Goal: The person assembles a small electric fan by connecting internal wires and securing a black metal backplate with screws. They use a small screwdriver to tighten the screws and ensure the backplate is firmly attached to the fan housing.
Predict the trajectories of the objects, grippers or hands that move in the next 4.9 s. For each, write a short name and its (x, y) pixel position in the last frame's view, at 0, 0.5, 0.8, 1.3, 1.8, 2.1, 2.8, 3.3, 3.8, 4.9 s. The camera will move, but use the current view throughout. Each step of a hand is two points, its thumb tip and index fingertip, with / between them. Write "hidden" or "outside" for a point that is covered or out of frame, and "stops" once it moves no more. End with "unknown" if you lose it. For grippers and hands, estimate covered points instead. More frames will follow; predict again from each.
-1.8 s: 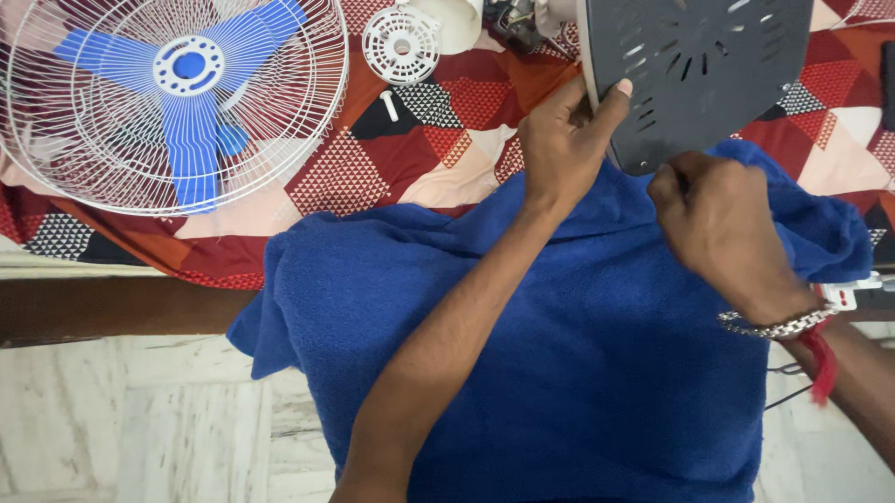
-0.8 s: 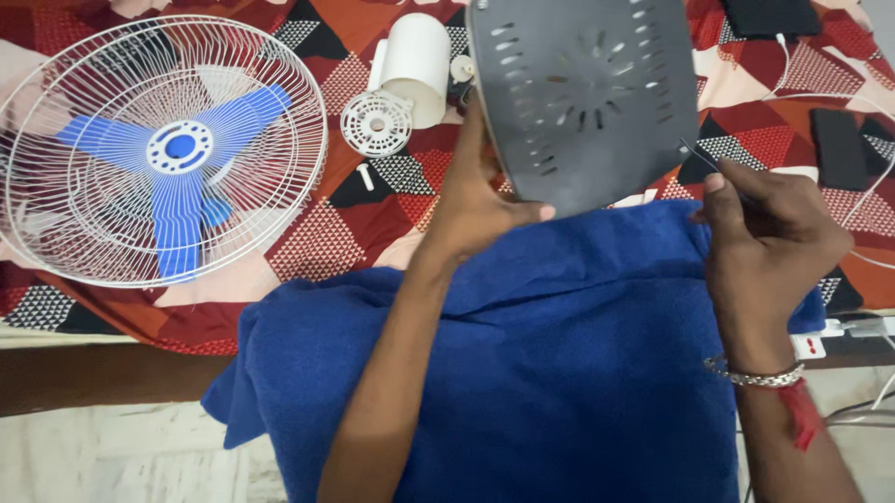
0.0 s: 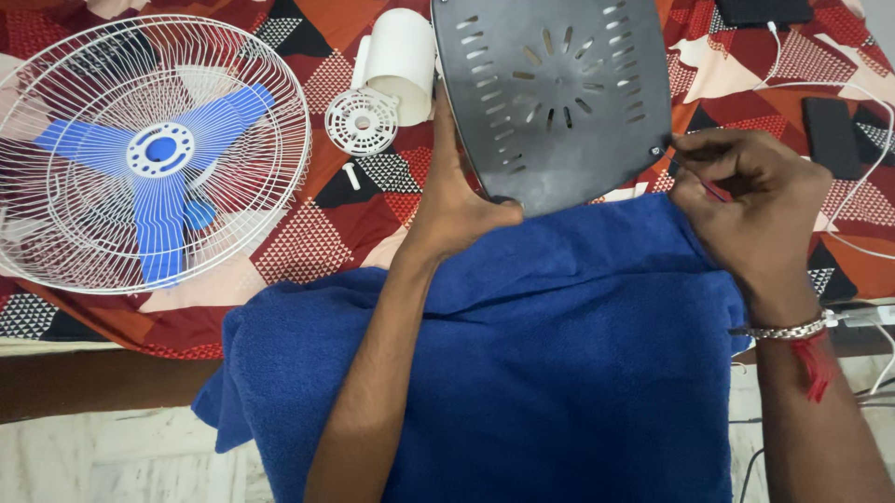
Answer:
small screwdriver: (710, 186) (711, 185) (716, 173) (717, 155) (706, 144) (708, 150) (713, 147) (701, 148) stops
right hand: (689, 169)/(697, 173) (690, 168)/(693, 177) (694, 166)/(704, 167) (673, 143)/(678, 141) (736, 125)/(722, 124) (707, 125)/(728, 124) (734, 131)/(743, 139) (711, 133)/(725, 130) (707, 137)/(706, 134) (723, 138)/(713, 131)

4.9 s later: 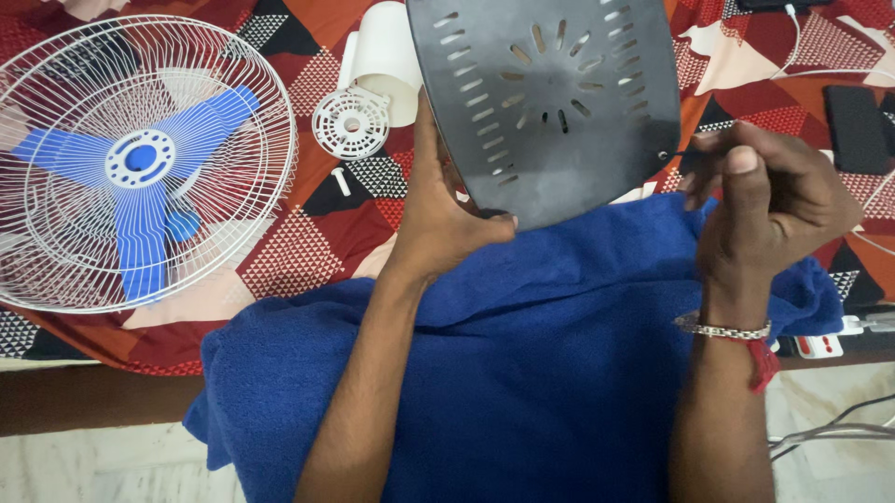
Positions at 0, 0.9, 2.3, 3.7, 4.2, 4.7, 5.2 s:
fan base with dark slotted backplate: (548, 85) (550, 89) (546, 86) (549, 77) (552, 82) (546, 76) (521, 86)
small screwdriver: (713, 155) (715, 163) (710, 158) (712, 154) (717, 150) (734, 157) (680, 101)
left hand: (514, 222)/(425, 79) (513, 222)/(433, 81) (515, 223)/(422, 83) (515, 215)/(406, 73) (517, 216)/(410, 71) (514, 212)/(403, 78) (585, 205)/(476, 108)
right hand: (744, 149)/(732, 141) (721, 140)/(739, 171) (716, 149)/(744, 137) (732, 145)/(755, 165) (743, 117)/(747, 95) (723, 140)/(748, 119) (656, 142)/(674, 110)

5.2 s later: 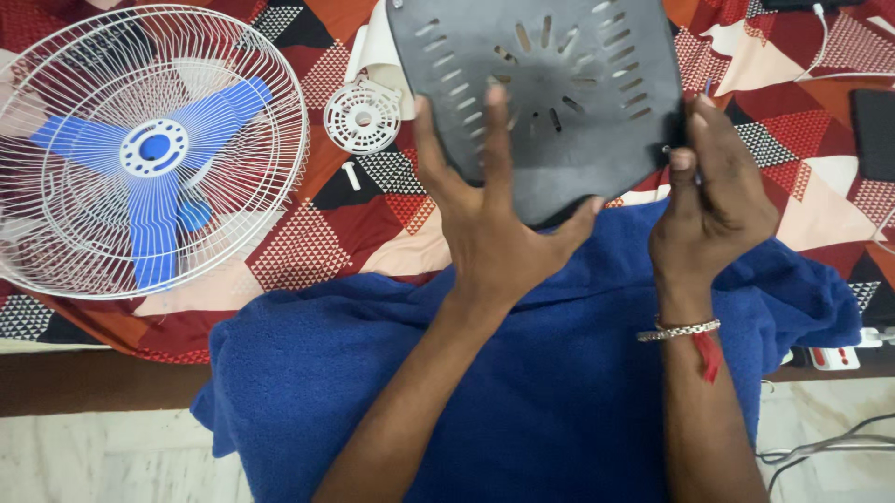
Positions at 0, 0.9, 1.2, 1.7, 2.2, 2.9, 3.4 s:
fan base with dark slotted backplate: (538, 82) (505, 82) (515, 86) (534, 86) stops
small screwdriver: (703, 101) (735, 203) (727, 205) (716, 189) (720, 187) (707, 172) (701, 178)
left hand: (600, 206)/(492, 104) (594, 182)/(608, 149) (608, 187)/(622, 147) (616, 193)/(638, 152) (618, 200)/(644, 158) stops
right hand: (676, 143)/(696, 110) (718, 179)/(754, 186) (690, 189)/(731, 196) (702, 176)/(734, 199) (705, 167)/(740, 193) (735, 186)/(739, 141) (712, 174)/(712, 150)

